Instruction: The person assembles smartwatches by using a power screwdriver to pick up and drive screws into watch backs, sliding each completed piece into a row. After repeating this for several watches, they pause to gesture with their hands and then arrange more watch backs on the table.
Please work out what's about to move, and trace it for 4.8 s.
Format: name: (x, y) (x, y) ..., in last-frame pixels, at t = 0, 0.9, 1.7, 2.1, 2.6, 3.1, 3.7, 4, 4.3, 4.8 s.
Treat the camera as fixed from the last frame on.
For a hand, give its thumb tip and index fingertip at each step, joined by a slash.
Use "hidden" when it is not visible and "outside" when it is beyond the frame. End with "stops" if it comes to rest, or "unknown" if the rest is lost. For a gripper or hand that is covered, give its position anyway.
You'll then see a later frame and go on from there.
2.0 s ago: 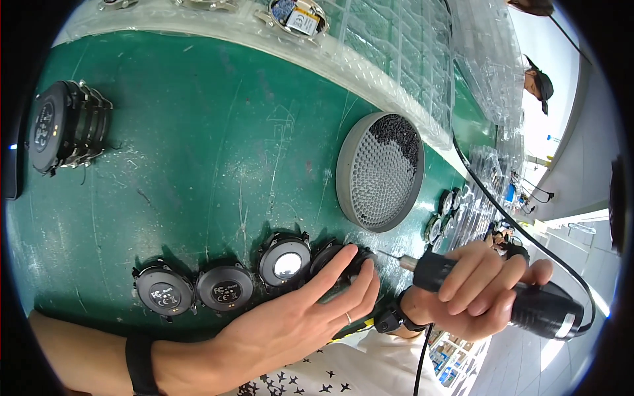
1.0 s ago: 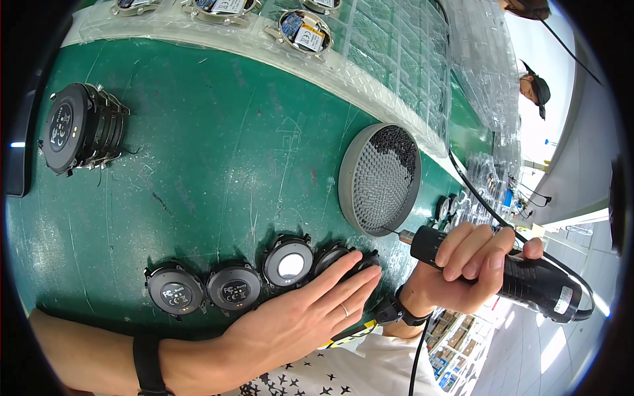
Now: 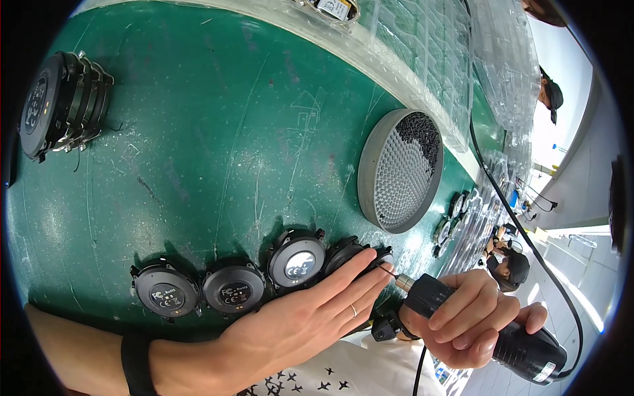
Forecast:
black electric screwdriver: (482, 327) (482, 321) (475, 319) (474, 325) (488, 320) (515, 266) (533, 281) (531, 276) (530, 276) (523, 270)
round black smartwatch body: (345, 259) (345, 259) (345, 259) (345, 259) (345, 259) (345, 259) (359, 276) (369, 275) (370, 273) (375, 275)
left hand: (334, 323)/(368, 286) (335, 325)/(367, 287) (340, 325)/(368, 285) (342, 326)/(366, 285) (339, 325)/(368, 285) (325, 322)/(350, 279) (331, 324)/(358, 291) (322, 323)/(352, 287) (319, 329)/(354, 288) (329, 325)/(354, 290)
right hand: (493, 344)/(534, 316) (495, 340)/(536, 311) (489, 341)/(532, 319) (483, 375)/(551, 329) (490, 336)/(548, 305) (517, 254)/(537, 232) (533, 266)/(563, 237) (528, 249)/(558, 233) (518, 253)/(562, 220) (523, 248)/(564, 218)

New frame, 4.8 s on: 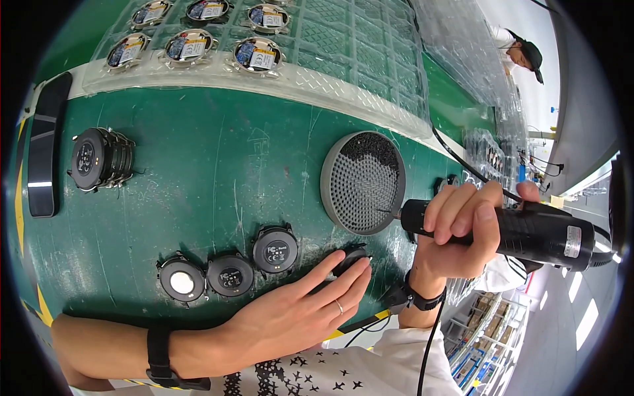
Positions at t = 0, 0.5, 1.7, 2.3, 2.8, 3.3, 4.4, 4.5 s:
black electric screwdriver: (498, 230) (494, 226) (467, 282) (452, 275) (467, 276) (492, 233) (498, 256) (500, 264)
left hand: (330, 318)/(348, 283) (335, 326)/(350, 283) (330, 313)/(346, 278) (331, 313)/(346, 278) (330, 314)/(345, 278) (335, 313)/(347, 280) (324, 308)/(338, 270) (324, 309)/(338, 270)
right hand: (489, 207)/(532, 164) (487, 206)/(525, 161) (474, 287)/(521, 258) (468, 281)/(499, 251) (466, 276)/(508, 255) (496, 205)/(521, 189) (518, 237)/(537, 220) (524, 249)/(542, 233)

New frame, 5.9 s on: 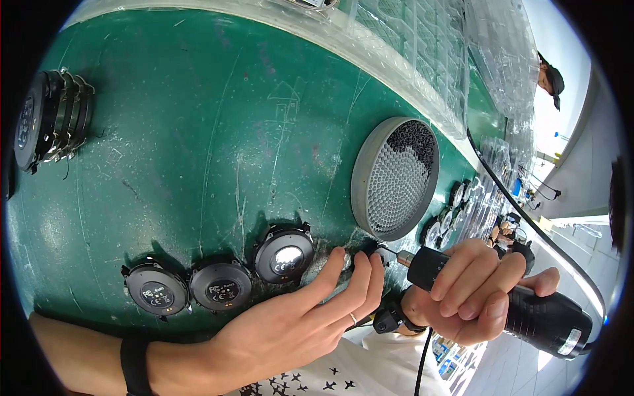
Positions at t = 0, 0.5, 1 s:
black electric screwdriver: (497, 301) (500, 308) (511, 285)
left hand: (325, 315)/(347, 272) (326, 312)/(349, 267) (341, 322)/(372, 276)
right hand: (503, 304)/(547, 280) (493, 306)/(543, 287) (522, 278)/(565, 243)

